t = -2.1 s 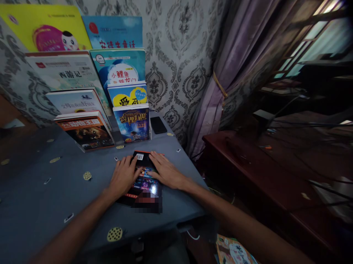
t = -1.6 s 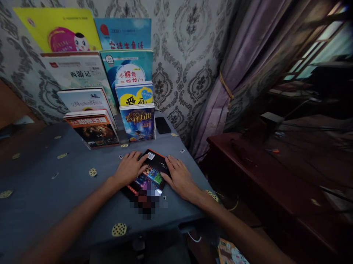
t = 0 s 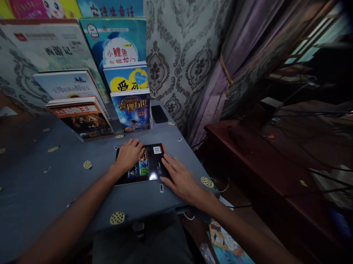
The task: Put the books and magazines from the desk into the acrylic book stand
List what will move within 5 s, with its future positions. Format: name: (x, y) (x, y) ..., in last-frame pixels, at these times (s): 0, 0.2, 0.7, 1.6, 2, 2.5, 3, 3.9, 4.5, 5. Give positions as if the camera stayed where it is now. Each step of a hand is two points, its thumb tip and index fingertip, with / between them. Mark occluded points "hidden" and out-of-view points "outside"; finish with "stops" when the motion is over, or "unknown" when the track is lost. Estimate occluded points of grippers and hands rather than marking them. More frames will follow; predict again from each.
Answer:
left hand: (144, 148)/(143, 148) (138, 147)/(140, 147) (126, 148)/(129, 148) (125, 148)/(128, 149) (126, 149)/(128, 149) (127, 149)/(128, 149) (127, 147)/(130, 148) (163, 169)/(162, 161) (162, 171)/(163, 164) (159, 169)/(158, 164)
right hand: (161, 175)/(159, 158) (163, 177)/(159, 161) (133, 174)/(126, 165) (121, 195)/(113, 192) (131, 184)/(126, 180) (163, 170)/(157, 168) (145, 156)/(141, 149) (163, 143)/(157, 143) (172, 167)/(167, 161) (171, 170)/(166, 164)

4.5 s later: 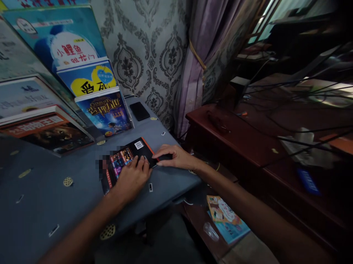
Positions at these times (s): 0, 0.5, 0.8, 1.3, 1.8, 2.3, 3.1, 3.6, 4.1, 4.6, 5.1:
black and red book with Great Wall cover (名胜典故): (127, 164) (127, 163) (127, 166) (128, 166) (125, 168) (118, 171) (121, 170) (121, 168) (128, 164) (127, 167) (128, 169)
left hand: (149, 170)/(150, 162) (145, 169)/(145, 163) (114, 156)/(120, 154) (114, 156)/(120, 154) (109, 161)/(115, 158) (94, 197)/(101, 190) (94, 198)/(104, 188) (97, 210)/(107, 197) (99, 194)/(108, 191) (96, 170)/(104, 166) (95, 173)/(103, 165)
right hand: (156, 164)/(151, 159) (156, 167)/(151, 162) (142, 180)/(138, 172) (110, 193)/(109, 191) (106, 196)/(110, 192) (103, 193)/(107, 196) (105, 192)/(108, 196) (108, 187)/(106, 190) (139, 151)/(134, 146) (139, 188)/(136, 176) (136, 197)/(134, 193)

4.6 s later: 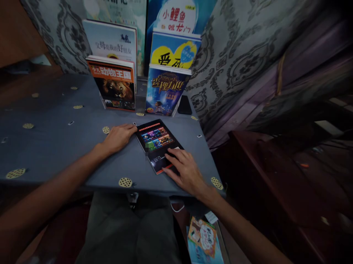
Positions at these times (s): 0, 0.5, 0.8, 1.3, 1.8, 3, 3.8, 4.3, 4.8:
black and red book with Great Wall cover (名胜典故): (159, 144) (159, 146) (159, 146) (158, 146) (158, 147) (163, 150) (135, 158) (137, 162) (138, 172)
left hand: (131, 133)/(137, 133) (130, 134)/(137, 132) (132, 136)/(140, 133) (132, 136)/(139, 133) (133, 140)/(141, 136) (165, 134)/(169, 129) (128, 139)/(125, 141) (128, 157)/(129, 146) (122, 190)/(138, 173)
right hand: (164, 167)/(163, 156) (158, 172)/(155, 168) (162, 172)/(154, 172) (160, 169)/(158, 174) (161, 171)/(156, 174) (166, 163)/(170, 145) (157, 158)/(153, 147) (160, 152)/(157, 142) (163, 144)/(158, 139)

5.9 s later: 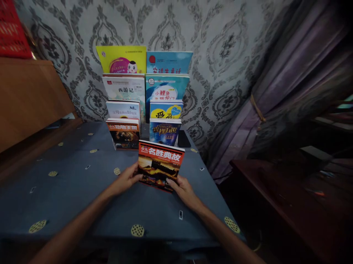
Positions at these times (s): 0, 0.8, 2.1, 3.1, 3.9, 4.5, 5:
black and red book with Great Wall cover (名胜典故): (159, 167) (131, 141) (125, 132) (126, 128) (127, 130) (127, 132) (126, 133)
right hand: (167, 180)/(159, 174) (141, 146)/(137, 140) (137, 136)/(134, 134) (141, 134)/(138, 135) (141, 125)/(138, 113) (140, 127)/(137, 116) (139, 129)/(136, 124)

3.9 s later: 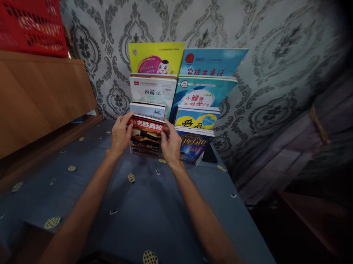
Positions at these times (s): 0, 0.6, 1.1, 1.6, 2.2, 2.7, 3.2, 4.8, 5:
left hand: (131, 123)/(133, 113) (131, 126)/(133, 117) (132, 128)/(130, 116) (131, 136)/(132, 131) (131, 135)/(132, 132) (145, 131)/(152, 119) (144, 133)/(153, 124) (136, 136)/(128, 122) (133, 137)/(129, 124)
right hand: (163, 132)/(162, 118) (162, 133)/(159, 121) (161, 136)/(158, 129) (158, 153)/(158, 146) (158, 151)/(158, 146) (157, 153)/(158, 150) (156, 151)/(158, 146) (155, 150)/(157, 138) (154, 151)/(157, 139)

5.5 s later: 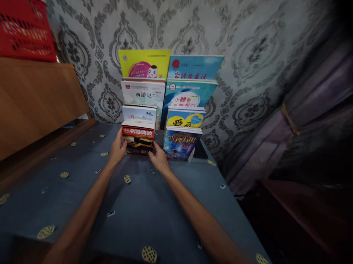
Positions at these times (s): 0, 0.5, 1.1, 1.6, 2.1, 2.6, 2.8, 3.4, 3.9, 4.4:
left hand: (128, 141)/(124, 126) (126, 145)/(125, 133) (124, 147)/(123, 135) (122, 153)/(126, 147) (121, 145)/(125, 141) unknown
right hand: (150, 152)/(151, 140) (154, 163)/(154, 150) (149, 165)/(149, 151) (145, 168)/(141, 167) (140, 165)/(142, 166) (141, 164)/(145, 166) (147, 156)/(152, 155) (146, 134)/(155, 128) (141, 132)/(149, 127) (142, 133)/(149, 128)

